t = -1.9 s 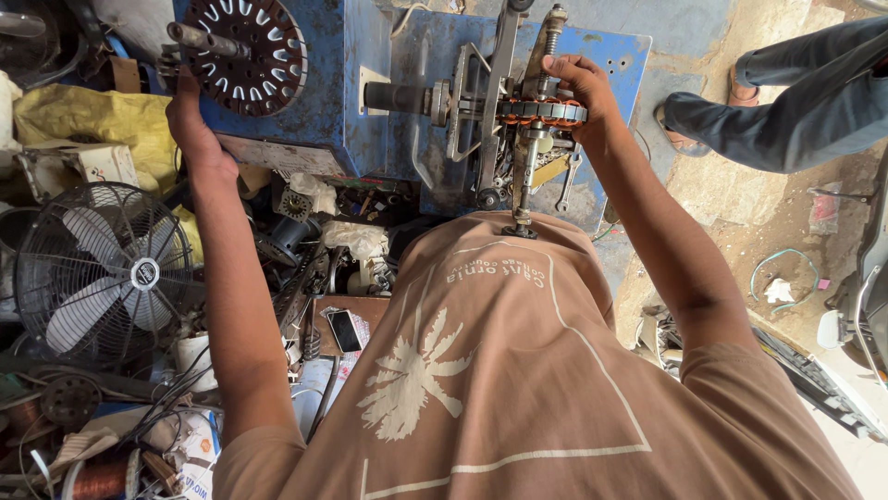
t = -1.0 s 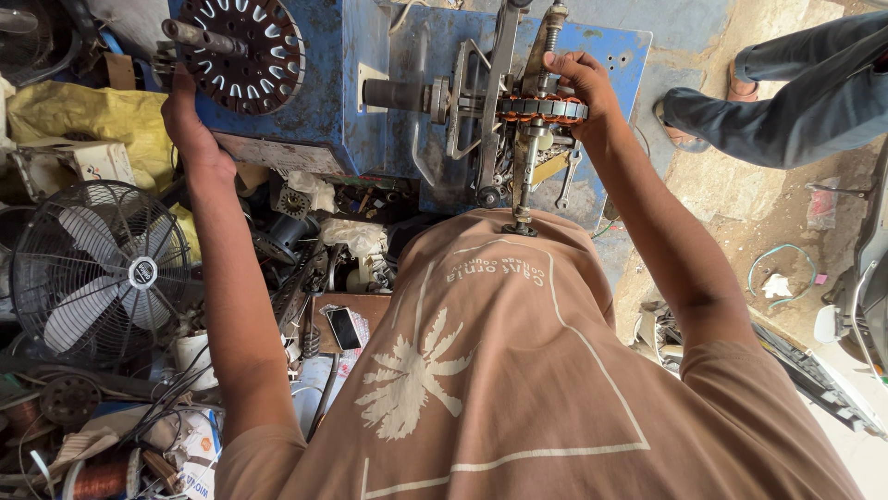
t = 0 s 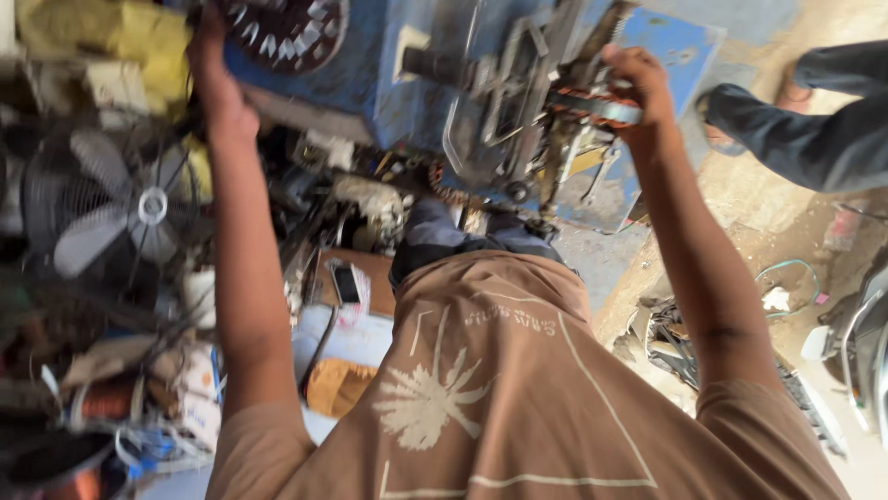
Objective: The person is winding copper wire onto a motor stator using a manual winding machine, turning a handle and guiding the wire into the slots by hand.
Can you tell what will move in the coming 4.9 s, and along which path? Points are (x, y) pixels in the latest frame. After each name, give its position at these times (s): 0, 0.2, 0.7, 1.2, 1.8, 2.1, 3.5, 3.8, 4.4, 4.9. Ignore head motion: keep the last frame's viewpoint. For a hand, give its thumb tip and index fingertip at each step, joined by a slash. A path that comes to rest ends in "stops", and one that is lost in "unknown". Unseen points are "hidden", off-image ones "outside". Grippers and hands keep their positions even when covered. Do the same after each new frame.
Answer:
copper-wound stator on shaft: (594, 107) (593, 110) (588, 109) (604, 106) hidden hidden (619, 120) (629, 113) (609, 115) (608, 121)
left hand: (209, 20)/(224, 6) (216, 26)/(222, 12) (235, 24)/(246, 16) (306, 88)/(283, 77) (645, 192)/(648, 150) (642, 201)/(649, 163) (574, 147)/(583, 145) (623, 82)/(605, 79) (619, 67)/(599, 67) (574, 163)/(585, 154)
right hand: (615, 50)/(627, 65) (619, 53)/(627, 66) (614, 62)/(618, 75) (602, 117)/(661, 95) (592, 119)/(632, 102) (593, 122)/(626, 102) (617, 153)/(625, 136) (594, 158)/(620, 128) (638, 119)/(624, 104) (648, 124)/(630, 113)

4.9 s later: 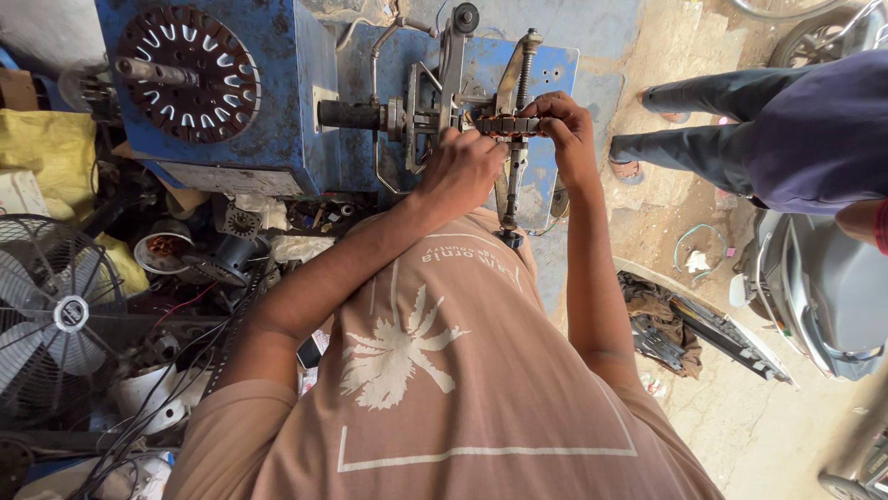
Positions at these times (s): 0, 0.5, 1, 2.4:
copper-wound stator on shaft: (511, 126) (543, 116) (554, 117) (525, 119)
left hand: (494, 168)/(500, 158) (512, 134)/(505, 140) (555, 116)/(546, 109) (514, 48)/(506, 54)
right hand: (544, 122)/(527, 116) (518, 150)/(526, 139) (531, 139)/(529, 136) (515, 132)/(571, 111)

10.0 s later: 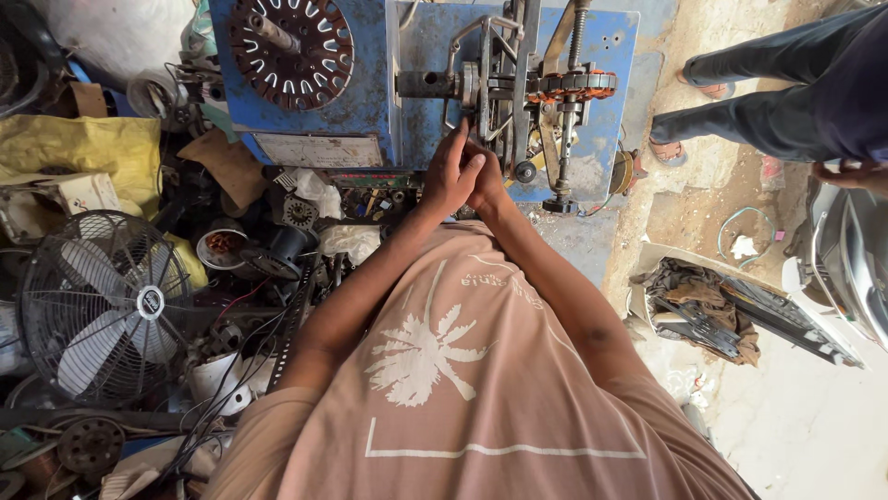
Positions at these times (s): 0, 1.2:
left hand: (479, 157)/(463, 121) (495, 104)/(503, 83)
right hand: (468, 141)/(453, 139) (625, 86)/(609, 70)

